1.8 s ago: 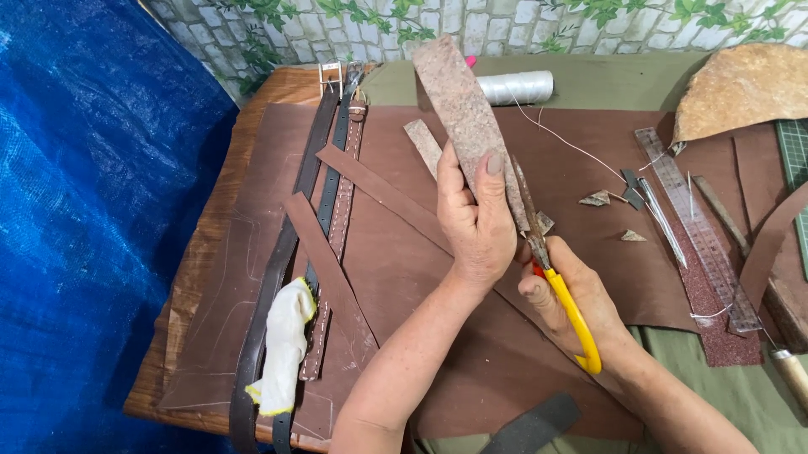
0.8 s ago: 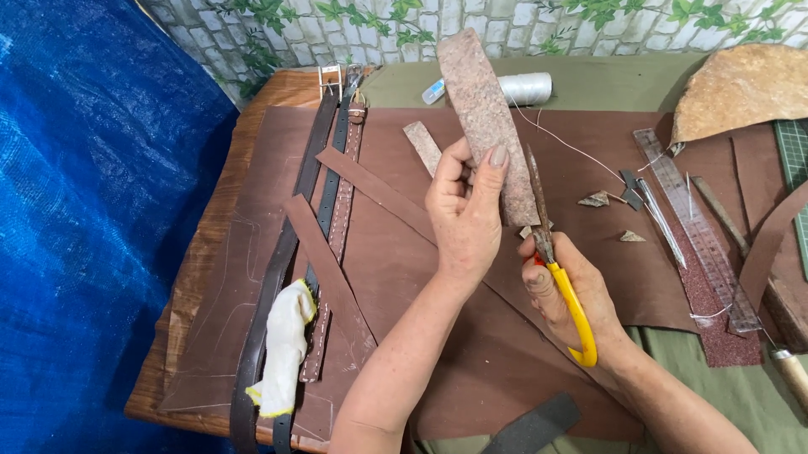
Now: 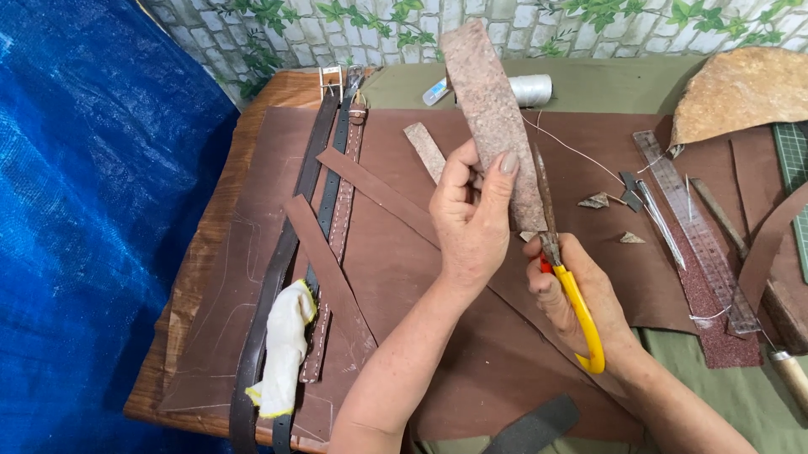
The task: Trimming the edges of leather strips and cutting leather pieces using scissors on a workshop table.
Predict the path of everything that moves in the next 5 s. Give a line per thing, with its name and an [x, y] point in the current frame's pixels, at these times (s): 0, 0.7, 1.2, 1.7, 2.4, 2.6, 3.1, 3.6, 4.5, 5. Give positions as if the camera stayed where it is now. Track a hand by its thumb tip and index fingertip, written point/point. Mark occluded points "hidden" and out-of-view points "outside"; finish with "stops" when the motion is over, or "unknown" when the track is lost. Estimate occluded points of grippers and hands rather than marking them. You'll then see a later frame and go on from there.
wide mottled leather strip: [492, 113] [492, 116] [502, 121] [503, 121] [513, 126] [506, 135] [489, 112] [491, 120] [504, 122] [502, 122]
left hand: [506, 159]/[496, 141] [506, 162]/[496, 146] [518, 166]/[508, 150] [516, 166]/[506, 150] [528, 172]/[518, 153] [518, 169]/[506, 150] [511, 158]/[503, 145] [513, 158]/[505, 145] [527, 164]/[515, 149] [526, 164]/[514, 150]
right hand: [530, 273]/[525, 253] [524, 273]/[525, 260] [535, 266]/[533, 258] [527, 270]/[529, 259] [537, 267]/[540, 270] [537, 265]/[544, 263] [529, 283]/[534, 266] [535, 266]/[543, 271] [536, 263]/[545, 267] [533, 267]/[544, 262]

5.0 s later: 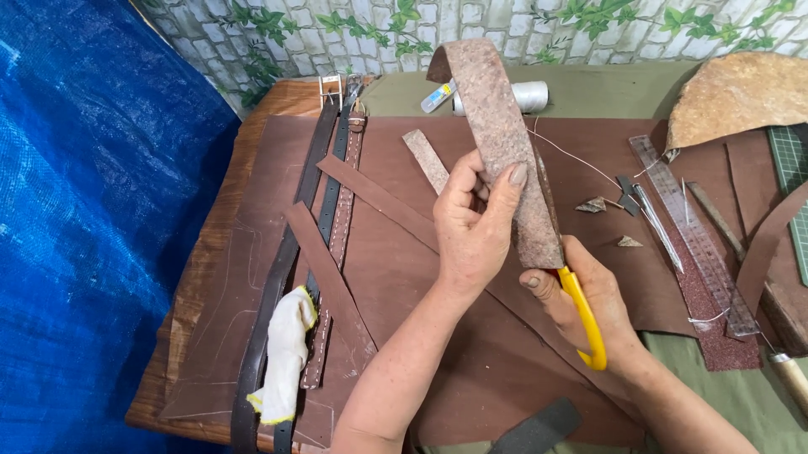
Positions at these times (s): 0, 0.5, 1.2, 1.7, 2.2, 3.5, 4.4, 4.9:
wide mottled leather strip: [499, 129] [510, 134] [482, 140] [484, 138] [497, 136] [513, 141] [524, 144] [521, 143]
left hand: [522, 169]/[511, 156] [533, 172]/[521, 159] [491, 157]/[485, 145] [496, 158]/[489, 138] [509, 165]/[500, 146] [522, 171]/[515, 153] [530, 175]/[525, 157] [528, 175]/[522, 160]
right hand: [532, 271]/[543, 266] [533, 269]/[546, 263] [521, 279]/[537, 266] [531, 286]/[538, 260] [535, 281]/[544, 264] [531, 274]/[542, 270] [532, 274]/[549, 251] [533, 267]/[544, 266]

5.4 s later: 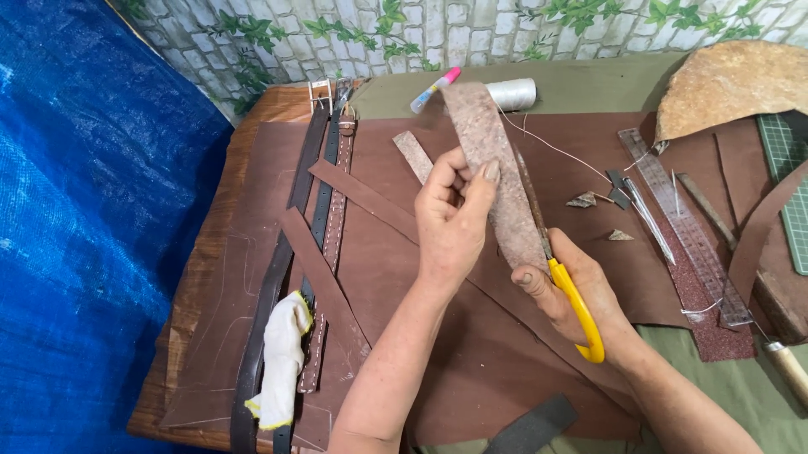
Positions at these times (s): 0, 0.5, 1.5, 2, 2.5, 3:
wide mottled leather strip: [487, 146] [489, 146] [503, 148] [508, 148] [502, 143] [493, 134]
left hand: [491, 165]/[488, 152] [496, 167]/[489, 165] [508, 172]/[502, 167] [513, 173]/[507, 170] [508, 175]/[504, 172] [501, 167]/[502, 163]

